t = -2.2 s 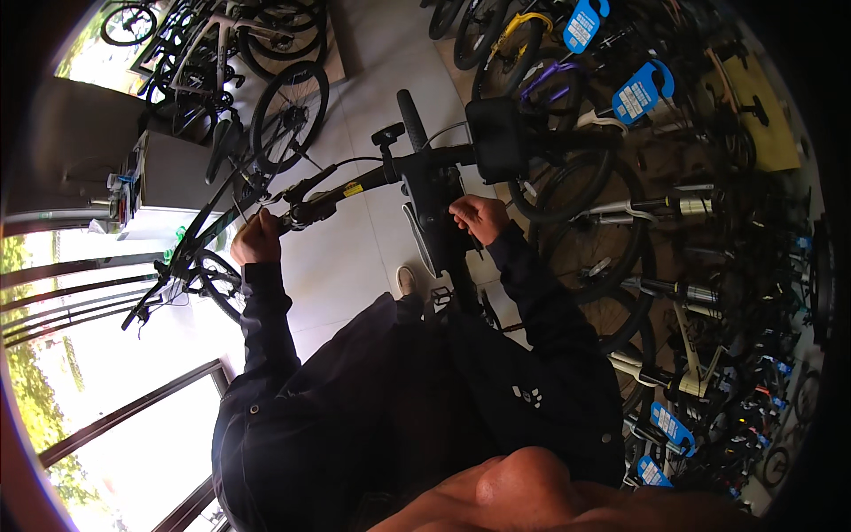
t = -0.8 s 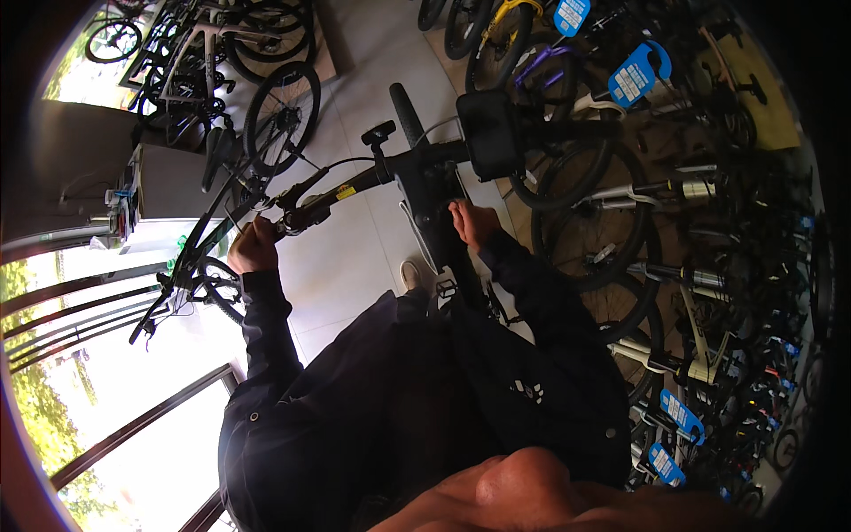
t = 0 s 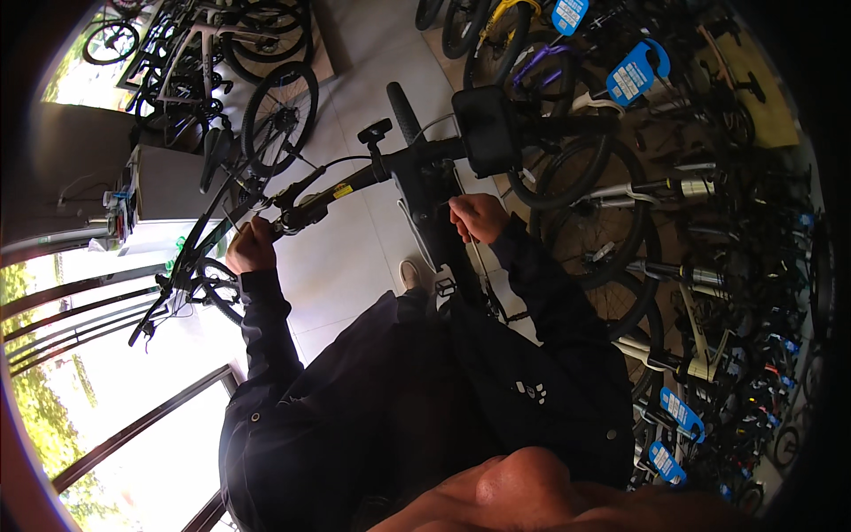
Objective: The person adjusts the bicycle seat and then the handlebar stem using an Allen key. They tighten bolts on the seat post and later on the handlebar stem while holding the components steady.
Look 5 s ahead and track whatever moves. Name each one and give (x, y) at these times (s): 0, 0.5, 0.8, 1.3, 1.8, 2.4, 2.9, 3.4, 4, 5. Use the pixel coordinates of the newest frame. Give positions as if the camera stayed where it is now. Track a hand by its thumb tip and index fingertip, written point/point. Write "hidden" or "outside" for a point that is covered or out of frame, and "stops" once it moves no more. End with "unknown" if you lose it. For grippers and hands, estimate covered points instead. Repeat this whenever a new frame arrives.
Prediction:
long silver Allen key: (476, 250) (461, 194) (454, 197) (481, 250) (479, 248) (458, 211) (460, 186) (473, 252) (493, 242) (468, 252)
right hand: (452, 201)/(457, 223) (447, 209)/(452, 214) (444, 205)/(448, 200) (449, 198)/(452, 215) (450, 197)/(455, 216) (448, 215)/(452, 218) (457, 200)/(457, 201) (449, 197)/(452, 215) (481, 186)/(480, 205) (450, 205)/(453, 224)

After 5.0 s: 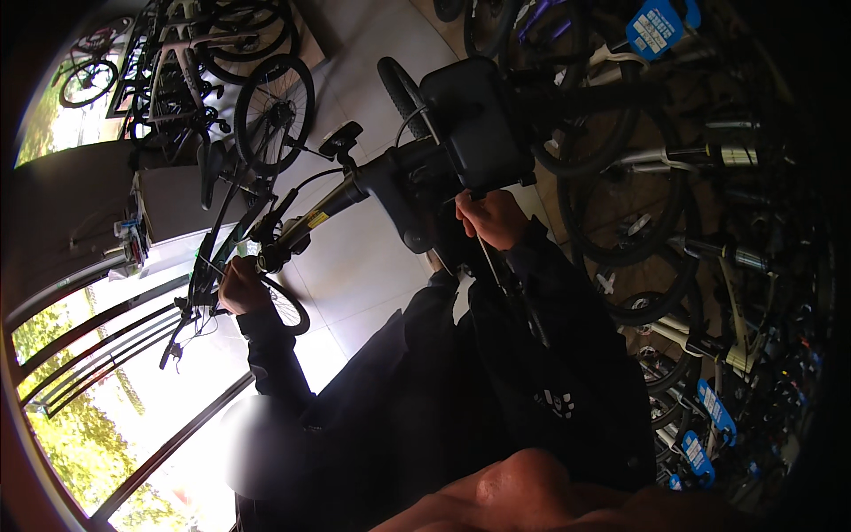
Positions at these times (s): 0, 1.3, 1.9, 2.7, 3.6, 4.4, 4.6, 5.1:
black mountain bicycle: (428, 219) (439, 209) (433, 205) (433, 211) (450, 213) (506, 210) (495, 206) (495, 206)
long silver Allen key: (484, 253) (467, 172) (486, 238) hidden hidden hidden hidden hidden
small silver Allen key: (211, 263) (221, 256) (222, 257) (241, 239) (280, 256) hidden hidden hidden
left hand: (236, 256)/(249, 258) (243, 246)/(258, 252) (244, 246)/(260, 252) (266, 241)/(271, 256) (318, 294)/(318, 279) (458, 185)/(469, 167) (456, 165)/(465, 156) (459, 175)/(468, 163)
right hand: (457, 199)/(463, 220) (464, 192)/(465, 196) (455, 189)/(467, 210) (505, 192)/(514, 171) (520, 166)/(503, 151) (462, 191)/(473, 171) (457, 179)/(471, 161) (480, 196)/(496, 177)

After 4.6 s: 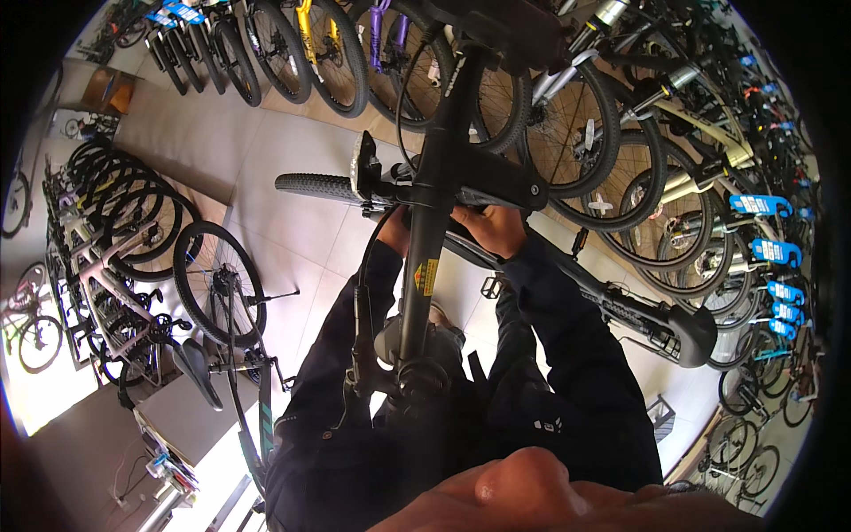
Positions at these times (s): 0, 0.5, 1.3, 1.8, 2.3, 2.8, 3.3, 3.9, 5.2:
black mountain bicycle: (485, 213) (485, 213) (487, 217) (486, 217) (488, 221) (486, 207) (503, 192) (498, 202) (480, 231)
left hand: (417, 209)/(418, 196) (427, 216)/(425, 200) (414, 239)/(405, 203) (411, 225)/(416, 212) (431, 220)/(432, 205) (429, 202)/(430, 190) (435, 199)/(441, 183) (422, 205)/(422, 191) (292, 392)/(305, 394)
right hand: (445, 210)/(444, 184) (479, 208)/(477, 181) (427, 264)/(426, 257) (421, 260)/(421, 244) (454, 231)/(434, 198) (444, 192)/(445, 157) (477, 184)/(476, 161) (459, 191)/(469, 167) (492, 8)/(496, 13)

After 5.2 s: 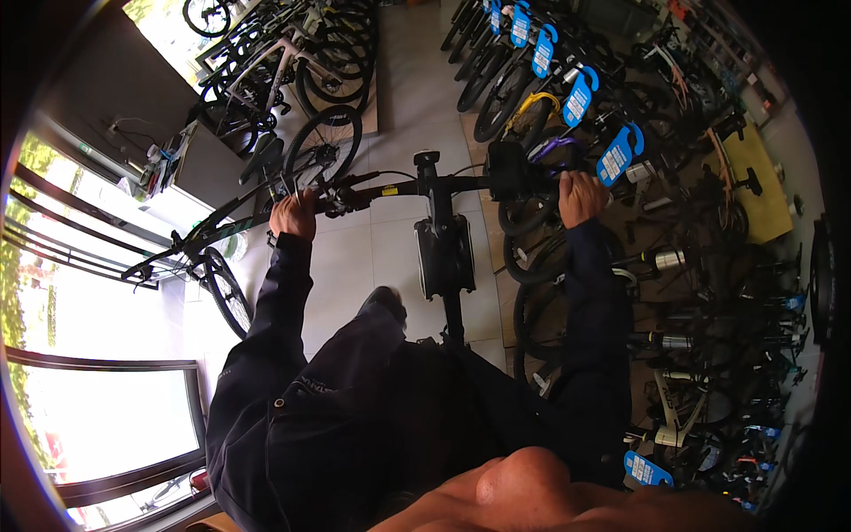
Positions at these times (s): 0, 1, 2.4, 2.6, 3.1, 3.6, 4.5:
black mountain bicycle: (444, 239) (458, 246) (417, 217) (423, 222) (429, 223) (425, 222) (411, 222)
long silver Allen key: hidden (307, 212) (325, 225) (320, 214) (446, 272) (444, 274) (439, 274)
small silver Allen key: (283, 188) (290, 207) (313, 198) (307, 198) stops
left hand: (309, 194)/(307, 205) (317, 210)/(315, 223) (332, 223)/(329, 199) stops
right hand: (563, 171)/(569, 179) (576, 169)/(580, 177) (324, 230)/(325, 219) (319, 226)/(322, 220) (470, 231)/(461, 247) (464, 234)/(458, 251) (456, 240)/(448, 249)

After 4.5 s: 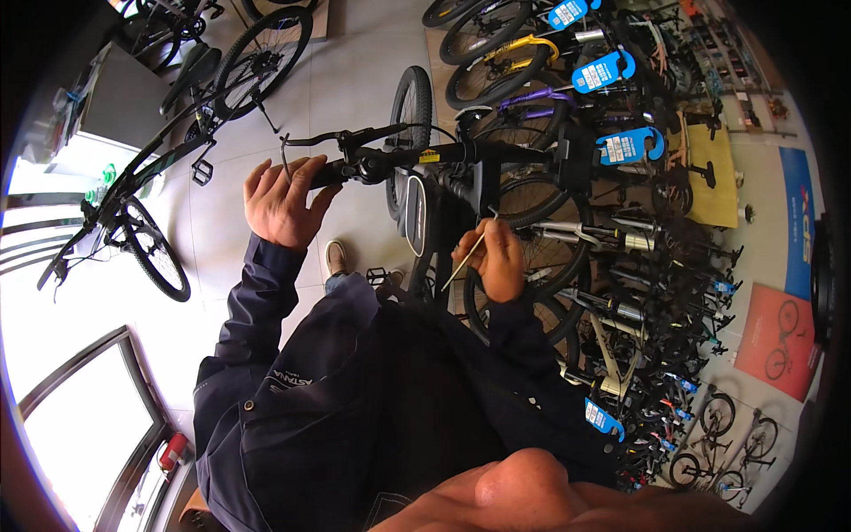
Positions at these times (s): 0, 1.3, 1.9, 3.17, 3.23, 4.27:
long silver Allen key: (465, 258) (552, 225) (480, 256) hidden hidden hidden
small silver Allen key: (285, 156) (298, 146) (302, 143) (311, 152) (311, 152) (293, 136)
right hand: (489, 223)/(476, 229) (516, 221)/(515, 216) (509, 221)/(493, 228) (509, 219)/(494, 220) (507, 222)/(494, 226) (443, 197)/(457, 185)

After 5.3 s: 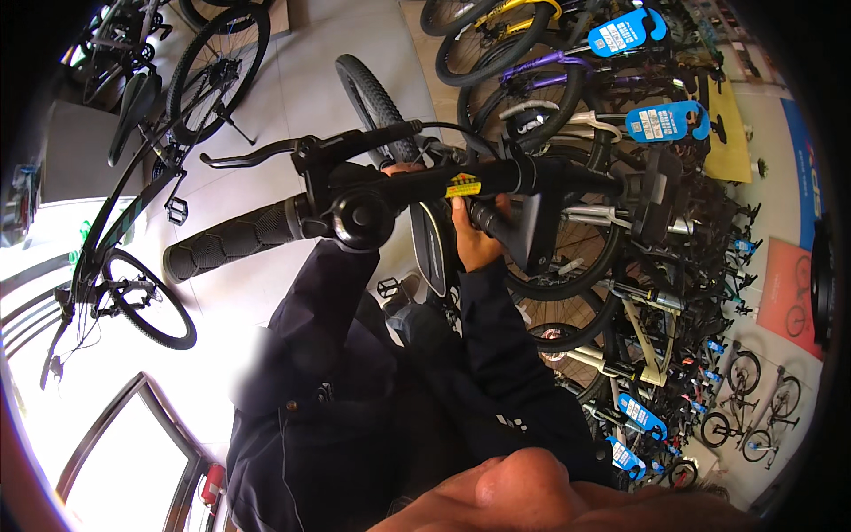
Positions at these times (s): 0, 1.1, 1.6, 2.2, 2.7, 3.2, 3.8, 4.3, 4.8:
black mountain bicycle: (465, 213) (462, 237) (466, 248) (467, 259) (477, 257) (473, 257) (475, 277) (476, 286) (473, 288)
small silver Allen key: hidden (425, 157) (434, 177) (460, 178) hidden hidden (445, 171) (470, 181) (474, 184)
left hand: (409, 182)/(421, 175) (424, 211)/(439, 176) (435, 233)/(455, 208) (452, 231)/(469, 218) (460, 238)/(475, 229) (458, 239)/(483, 227) (443, 238)/(475, 203) (463, 249)/(487, 213) (473, 245)/(488, 220)
right hand: (454, 203)/(475, 183) (457, 228)/(473, 204) (470, 255)/(491, 229) (478, 314)/(513, 260) (485, 285)/(514, 255) (493, 289)/(511, 257) (462, 240)/(477, 214) (469, 234)/(487, 208) (466, 241)/(491, 219)

